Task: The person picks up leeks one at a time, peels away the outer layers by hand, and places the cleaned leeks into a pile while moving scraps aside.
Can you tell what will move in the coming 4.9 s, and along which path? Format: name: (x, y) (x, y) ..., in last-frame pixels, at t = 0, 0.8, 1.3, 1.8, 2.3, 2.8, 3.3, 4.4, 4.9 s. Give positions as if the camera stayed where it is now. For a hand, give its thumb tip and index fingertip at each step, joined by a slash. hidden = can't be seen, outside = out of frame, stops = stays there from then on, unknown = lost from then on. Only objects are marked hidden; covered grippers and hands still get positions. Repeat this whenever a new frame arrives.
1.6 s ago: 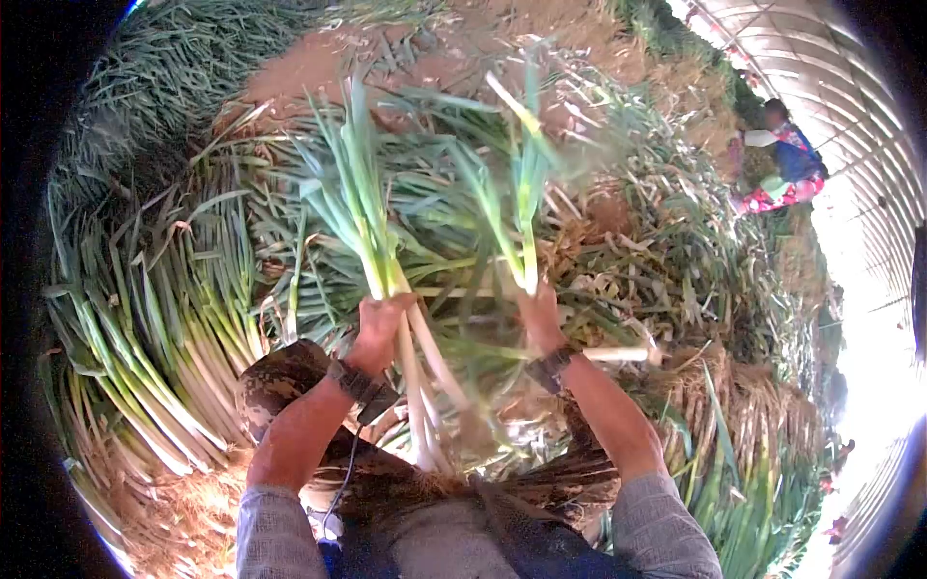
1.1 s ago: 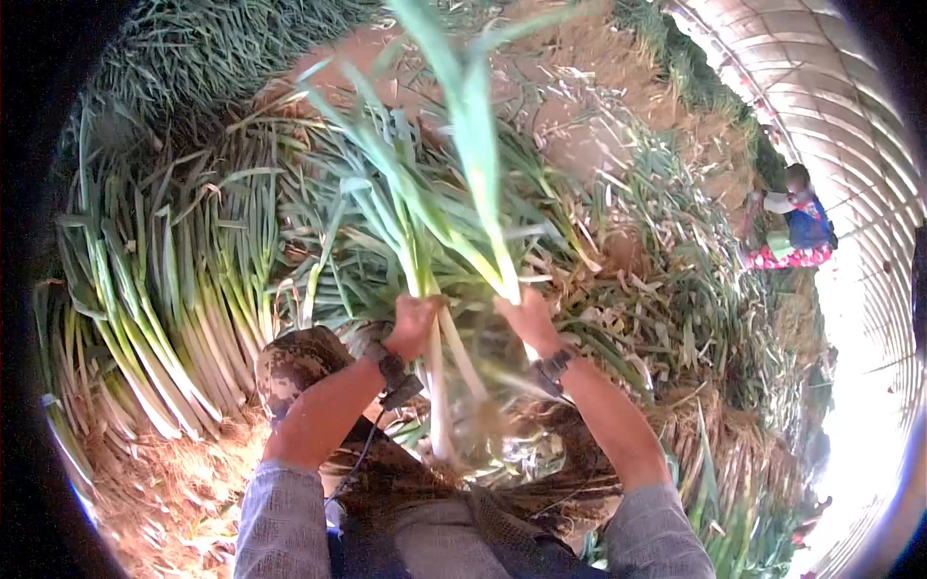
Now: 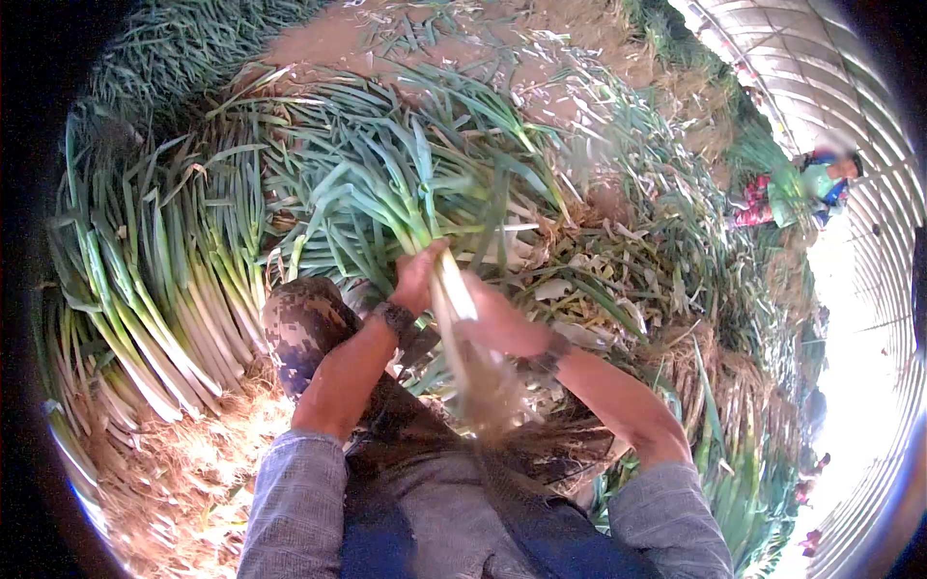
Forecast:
bunch of leeks: (432, 263) (425, 256) (431, 258) (457, 333) (479, 313) (485, 276) (358, 271) hidden hidden
pair of leeks: (443, 268) (433, 261) (446, 261) (462, 334) (482, 314) (488, 278) (371, 269) hidden hidden
single long leek: hidden hidden hidden hidden hidden hidden hidden (525, 263) (444, 164)
left hand: (442, 231)/(444, 245) (436, 231)/(429, 239) (446, 241)/(438, 246) (471, 328)/(472, 328) (482, 298)/(484, 308) (500, 257)/(498, 273) (372, 290)/(369, 254) (192, 265)/(196, 256) (460, 163)/(463, 178)
right hand: (457, 319)/(454, 289) (490, 367)/(484, 350) (551, 345)/(543, 323) (449, 371)/(452, 338) (494, 452)/(497, 432) (554, 344)/(552, 312) (478, 300)/(468, 299) (566, 328)/(556, 327) (486, 362)/(477, 357)

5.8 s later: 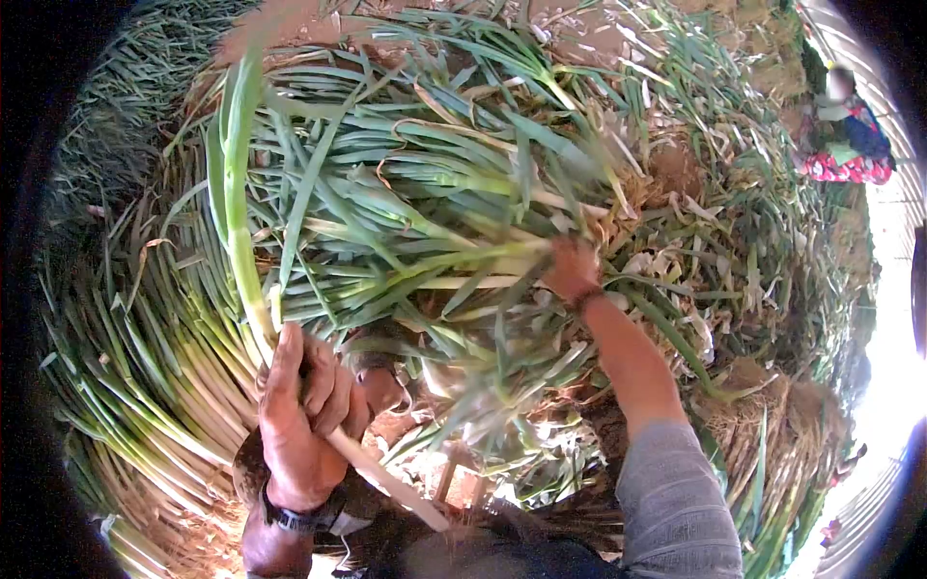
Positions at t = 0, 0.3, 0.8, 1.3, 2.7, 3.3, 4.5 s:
single long leek: (261, 321) (259, 332) (284, 340) (286, 353) (257, 385) (340, 382) (432, 381)
bunch of leeks: hidden hidden (440, 269) (443, 271) (588, 330) (874, 423) (433, 543)
left hand: (278, 323)/(307, 358) (275, 338)/(305, 372) (298, 341)/(321, 388) (299, 351)/(331, 380) (260, 344)/(282, 371) (379, 367)/(385, 382) (448, 381)/(450, 378)
right hand: (539, 275)/(553, 241) (629, 326)/(638, 306) (492, 372)/(485, 362) (467, 271)/(468, 249) (639, 300)/(637, 253) (848, 380)/(864, 338) (512, 441)/(511, 436)

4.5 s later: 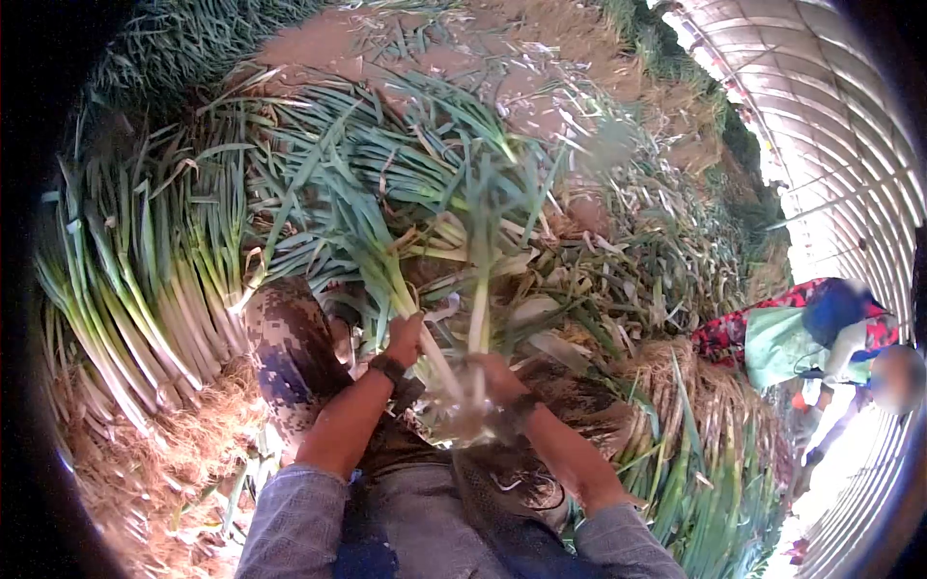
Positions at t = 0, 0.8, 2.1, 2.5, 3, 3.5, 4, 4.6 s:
single long leek: (406, 307) (426, 313) (416, 306) (426, 327) (429, 337) (433, 345) (431, 340) (441, 337)
bunch of leeks: (442, 301) (452, 302) (452, 306) (511, 328) (509, 314) (504, 310) (509, 295) (529, 297)
left hand: (419, 303)/(419, 309) (444, 290)/(450, 302) (441, 311)/(427, 301) (443, 341)/(449, 343) (449, 352)/(451, 355) (450, 353)/(453, 361) (451, 352)/(452, 359) (458, 355)/(459, 362)
right hand: (467, 354)/(465, 356) (447, 368)/(456, 352) (625, 327)/(635, 310) (477, 305)/(468, 298) (471, 280)/(473, 280) (609, 283)/(609, 283) (489, 290)/(491, 282) (516, 276)/(533, 257)

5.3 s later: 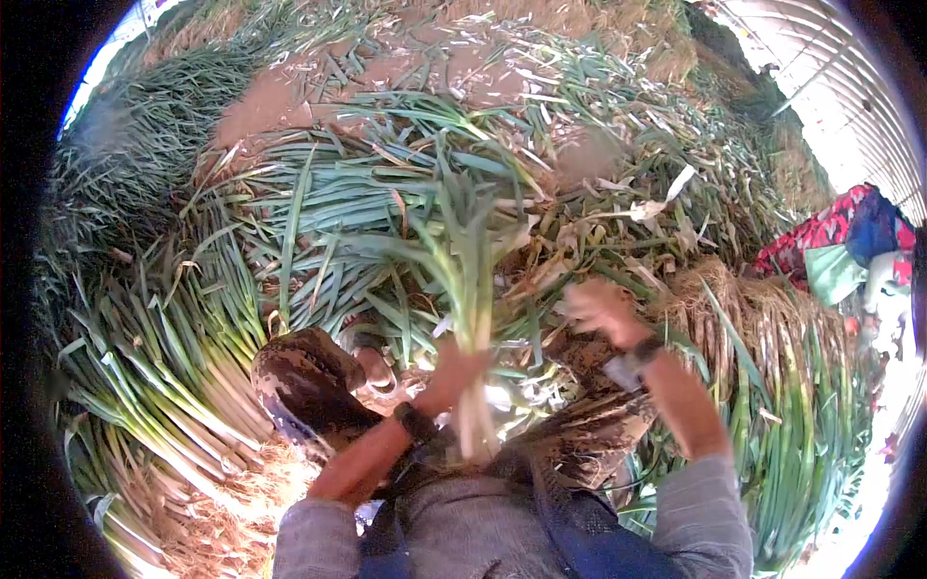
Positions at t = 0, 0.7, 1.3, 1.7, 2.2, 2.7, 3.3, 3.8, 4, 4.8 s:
single long leek: (463, 330) (212, 408) (109, 432) hidden hidden hidden hidden hidden hidden hidden
bunch of leeks: (472, 321) (213, 402) (108, 428) hidden hidden hidden hidden hidden hidden hidden
left hand: (493, 344)/(484, 347) (452, 452)/(442, 412) (140, 441)/(132, 446) (169, 462)/(165, 465) (166, 385)/(161, 379) (189, 305)/(191, 288) (413, 266)/(417, 249) (422, 257)/(425, 248) (433, 268)/(433, 254) (450, 292)/(448, 280)
right hand: (578, 276)/(571, 279) (479, 313)/(465, 308) (401, 343)/(396, 310) (457, 391)/(456, 371) (443, 437)/(445, 412) (461, 419)/(452, 402) (491, 221)/(488, 212) (483, 198)/(480, 192) (488, 203)/(486, 196) (486, 218)/(488, 208)

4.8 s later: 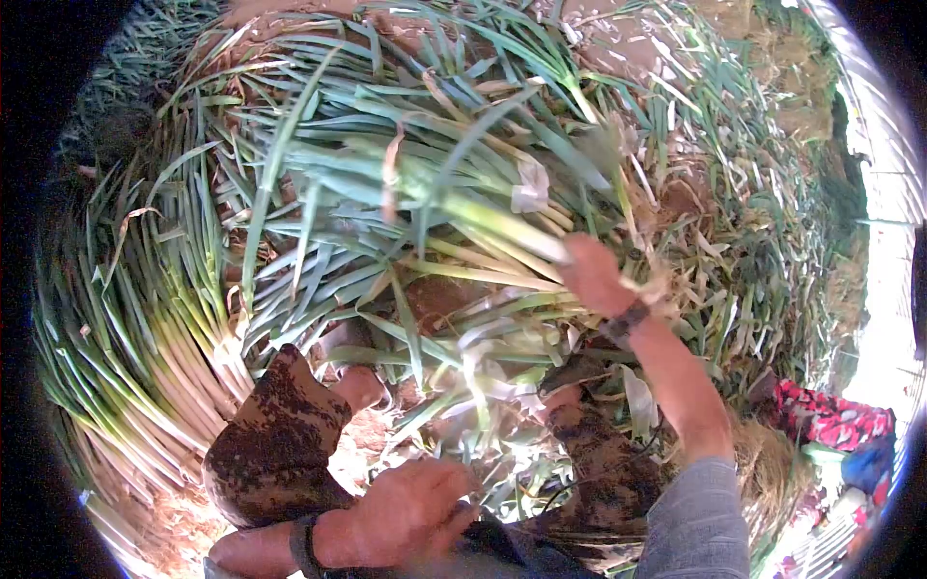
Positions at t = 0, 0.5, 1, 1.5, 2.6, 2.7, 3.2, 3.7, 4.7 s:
bunch of thick leeks: (500, 224) (490, 256) (477, 262) (467, 327) (494, 510) (513, 541) outside (274, 442) (269, 313)
left hand: (473, 509)/(476, 486) (462, 515)/(464, 491) (438, 526)/(449, 497) (433, 524)/(441, 497) (544, 434)/(554, 419) (553, 456)/(553, 414) (548, 442)/(549, 395) (278, 226)/(321, 206) (290, 187)/(305, 175)
right hand: (555, 266)/(563, 248) (523, 292)/(528, 263) (507, 292)/(515, 261) (507, 368)/(521, 324) (577, 490)/(596, 470) (582, 498)/(603, 484) (529, 571)/(567, 538) outside (714, 522)/(729, 506)

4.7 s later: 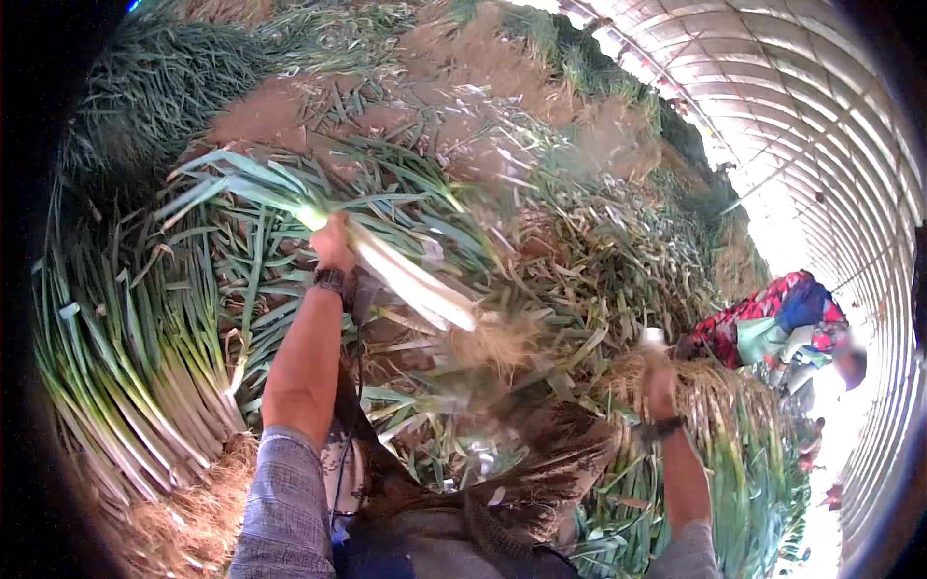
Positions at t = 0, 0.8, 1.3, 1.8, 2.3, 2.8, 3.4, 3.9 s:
bunch of thick leeks: (345, 234) (361, 236) (417, 284) (447, 292) (549, 370) (197, 376) (62, 397) (85, 352)
left hand: (340, 208)/(338, 212) (343, 202)/(346, 217) (414, 284)/(410, 283) (436, 323)/(415, 313) (485, 462)/(458, 416) (276, 418)/(228, 366) (106, 471)/(88, 464) (189, 282)/(195, 267)
right hand: (632, 365)/(638, 356) (535, 421)/(532, 396) (453, 358)/(455, 336) (502, 414)/(493, 397) (503, 368)/(484, 364) (367, 450)/(335, 371) (455, 416)/(455, 412) (455, 367)/(455, 358)

